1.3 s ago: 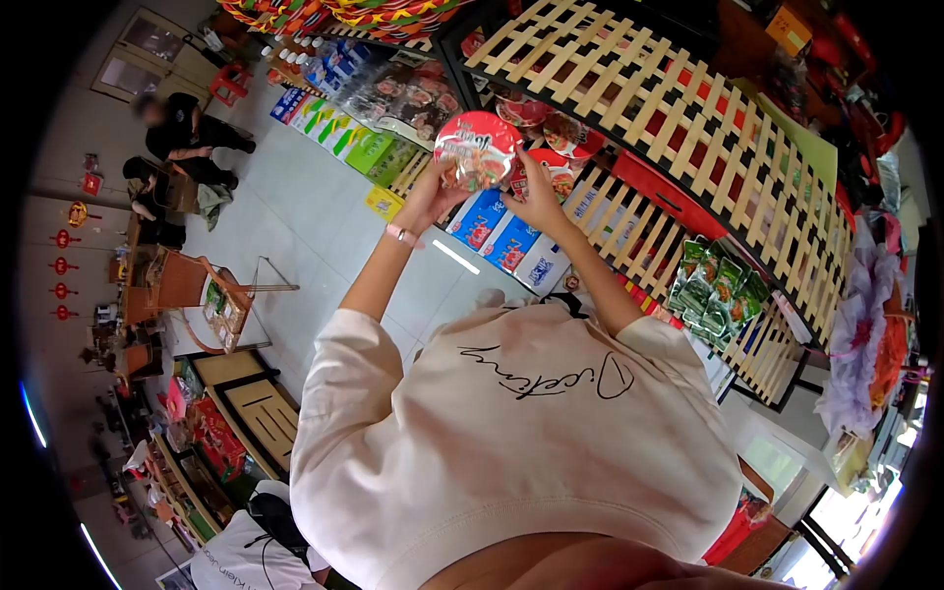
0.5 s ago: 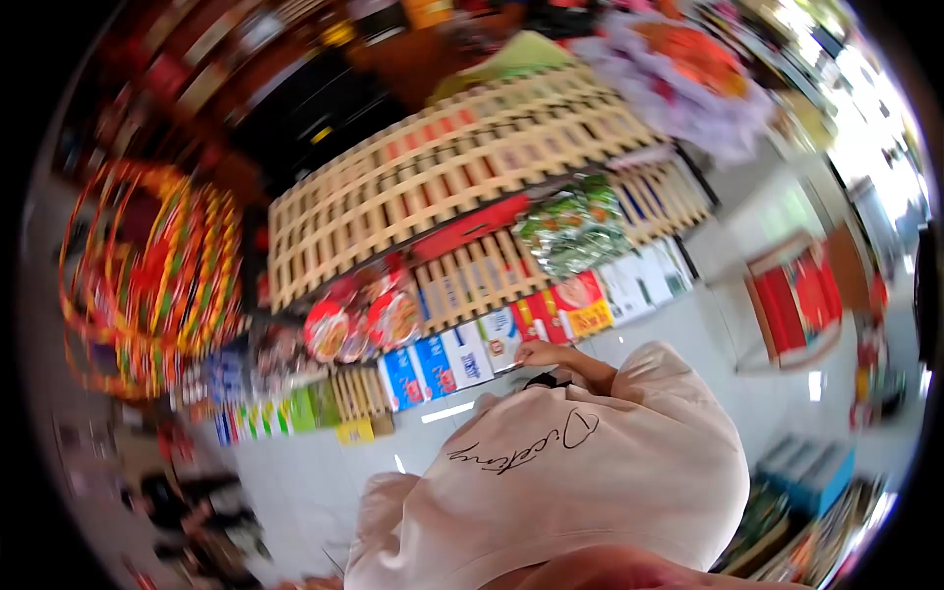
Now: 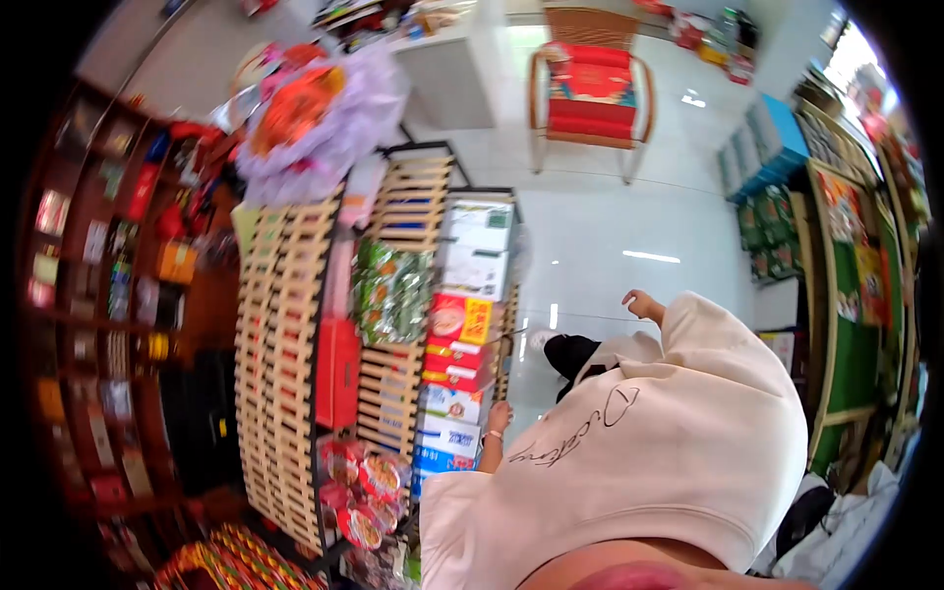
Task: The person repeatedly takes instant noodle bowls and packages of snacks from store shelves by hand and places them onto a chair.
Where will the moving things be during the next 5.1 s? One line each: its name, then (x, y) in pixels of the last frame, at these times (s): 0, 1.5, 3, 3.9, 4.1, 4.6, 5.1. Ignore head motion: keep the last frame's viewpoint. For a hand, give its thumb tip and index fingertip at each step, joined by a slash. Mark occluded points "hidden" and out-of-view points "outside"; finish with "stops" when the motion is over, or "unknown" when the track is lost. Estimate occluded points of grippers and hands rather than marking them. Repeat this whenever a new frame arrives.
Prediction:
red instant noodle bowl: (555, 56) (555, 56) (565, 132) (628, 265) (582, 331) (530, 411) (496, 543)
left hand: (507, 402)/(510, 402) (528, 81)/(529, 88) (574, 143)/(567, 159) (668, 279)/(665, 296) (643, 347)/(640, 362) (562, 450)/(563, 449) (516, 566)/(523, 561)
right hand: (633, 308)/(623, 305) (601, 61)/(599, 63) (560, 107)/(551, 108) (643, 236)/(585, 235) (621, 305)/(538, 325) (569, 397)/(492, 403) (511, 531)/(454, 517)

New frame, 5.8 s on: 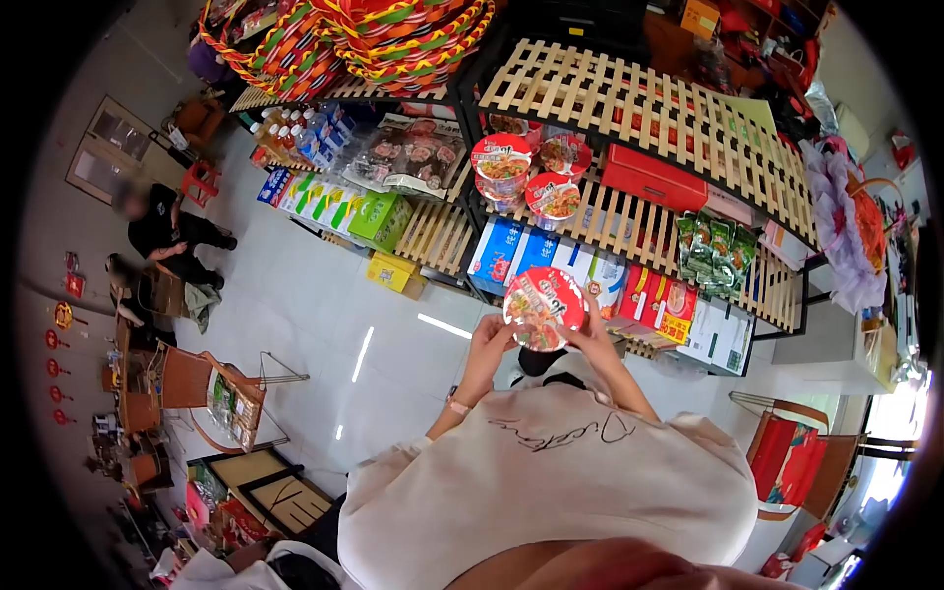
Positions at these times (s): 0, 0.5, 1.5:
red instant noodle bowl: (544, 308) (555, 223) (569, 152)
left hand: (510, 327)/(510, 326) (524, 227)/(526, 218) (563, 172)/(565, 164)
right hand: (561, 329)/(576, 291) (579, 241)/(591, 228) (585, 148)/(587, 148)

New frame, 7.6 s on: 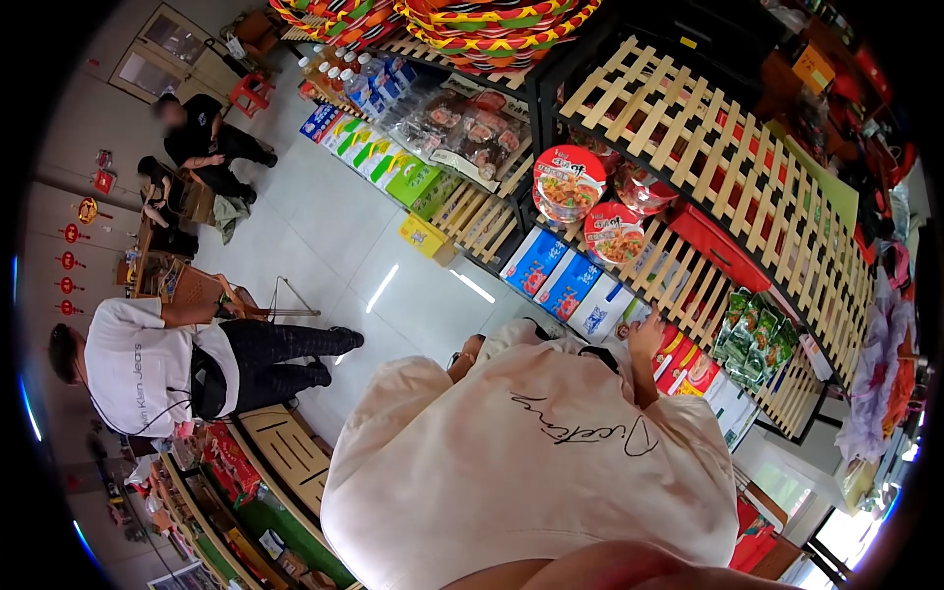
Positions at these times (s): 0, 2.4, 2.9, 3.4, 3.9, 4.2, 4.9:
clear bag of braised duck wings: (479, 131) (479, 131) (479, 131) (482, 141) (487, 138) (432, 122) (373, 259)
right hand: (640, 323)/(657, 304) (460, 322)/(466, 317) (445, 205)/(458, 217) (482, 171)/(477, 174) (474, 154)/(481, 160) (425, 135)/(434, 141) (296, 322)/(335, 320)

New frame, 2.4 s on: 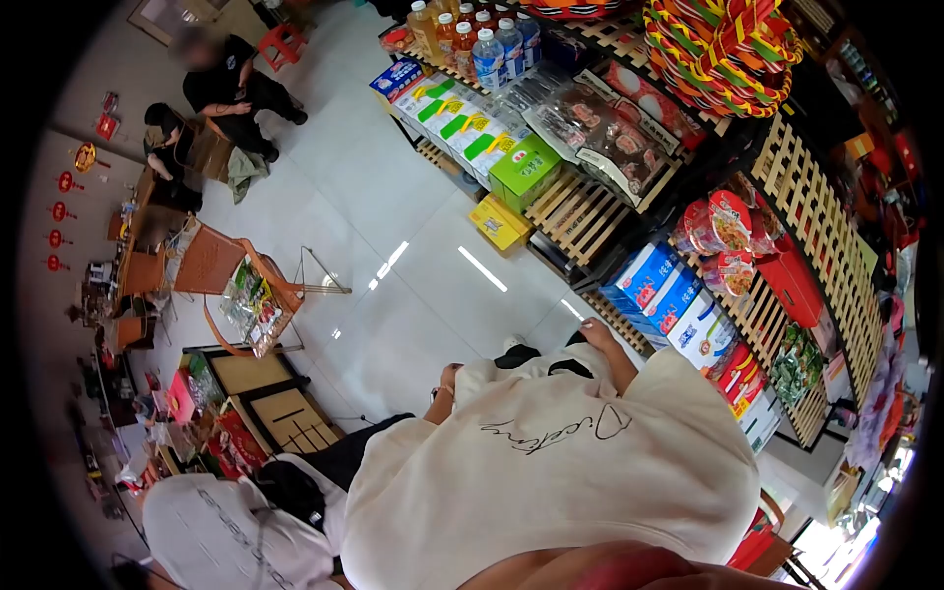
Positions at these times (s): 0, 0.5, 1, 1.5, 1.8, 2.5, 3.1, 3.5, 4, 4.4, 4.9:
clear bag of braised duck wings: (615, 140) (615, 140) (620, 151) (626, 149) (610, 123) (601, 270) (598, 493) (629, 530) (721, 552) (729, 549) (744, 573)
left hand: (463, 366)/(461, 367) (466, 301)/(469, 303) (527, 202)/(531, 203) (558, 178)/(560, 184) (549, 139)/(556, 155) (599, 219)/(613, 238) (621, 481)/(640, 487) (628, 506)/(638, 510) (724, 534)/(725, 532) (736, 538)/(736, 535) (751, 565)/(748, 561)
right hand: (582, 329)/(583, 323) (615, 215)/(606, 225) (625, 183)/(616, 183) (619, 163)/(621, 171) (616, 139)/(620, 148) (512, 340)/(558, 338) (548, 476)/(557, 489) (588, 525)/(595, 534) (697, 560)/(697, 559) (709, 555)/(707, 554) (730, 582)/(722, 580)

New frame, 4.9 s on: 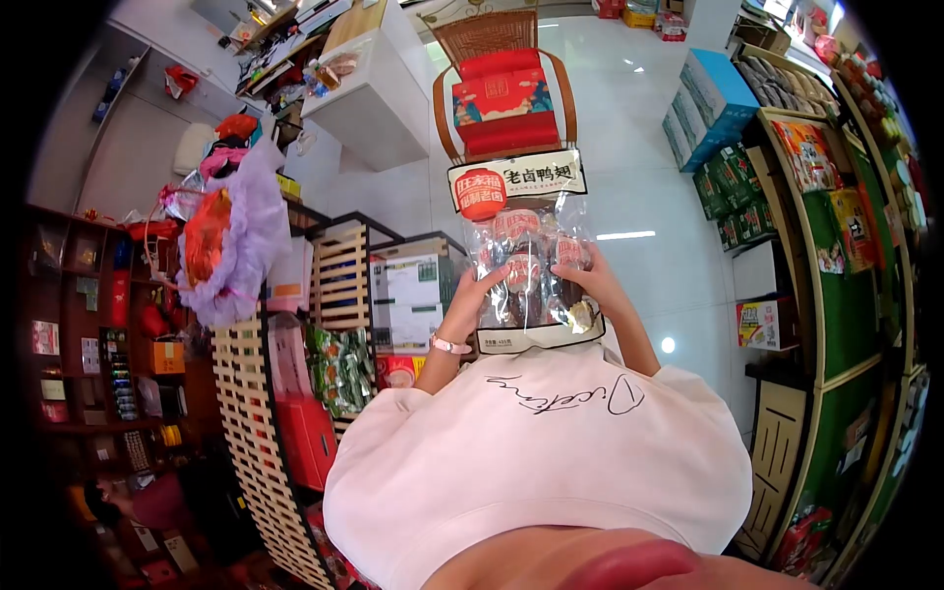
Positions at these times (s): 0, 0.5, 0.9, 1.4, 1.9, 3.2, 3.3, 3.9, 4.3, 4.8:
clear bag of braised duck wings: (527, 252) (513, 179) (468, 133) (452, 122) (461, 104) (467, 98) stops
left hand: (506, 269)/(508, 258) (487, 176)/(491, 177) (443, 122)/(449, 126) (432, 117)/(435, 119) (445, 101)/(443, 109) (543, 238)/(545, 243) (577, 252)/(579, 254) (605, 269)/(606, 268) (590, 330)/(593, 330) (516, 385)/(518, 384)
right hand: (559, 269)/(570, 247) (534, 173)/(549, 168) (480, 119)/(500, 118) (459, 111)/(481, 113) (465, 91)/(484, 92) (469, 108)/(473, 92) (460, 124)/(461, 108) (470, 220)/(460, 219) (453, 279)/(453, 280) (463, 321)/(464, 327)

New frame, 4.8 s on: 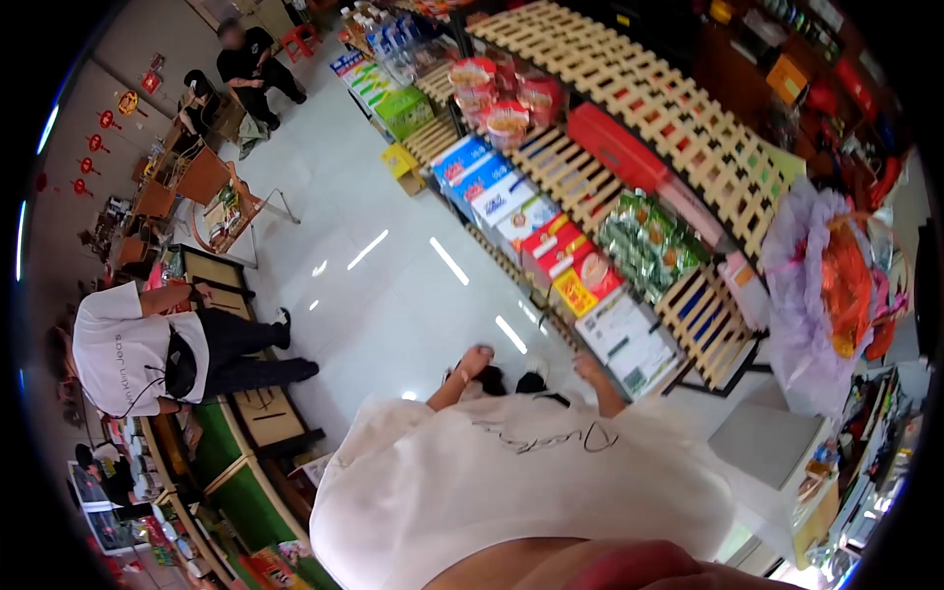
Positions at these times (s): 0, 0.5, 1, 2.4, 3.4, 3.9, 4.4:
red instant noodle bowl: (472, 72) (472, 72) (472, 72) (460, 81) (361, 186) (322, 310) (317, 368)
left hand: (492, 354)/(491, 354) (419, 306)/(422, 308) (338, 207)/(346, 211) (437, 70)/(441, 71) (363, 167)/(366, 166) (329, 298)/(338, 297) (332, 358)/(344, 373)
right hand: (575, 367)/(572, 361) (537, 339)/(538, 342) (439, 253)/(435, 250) (464, 88)/(472, 88) (346, 201)/(347, 208) (304, 323)/(307, 324) (269, 404)/(280, 385)

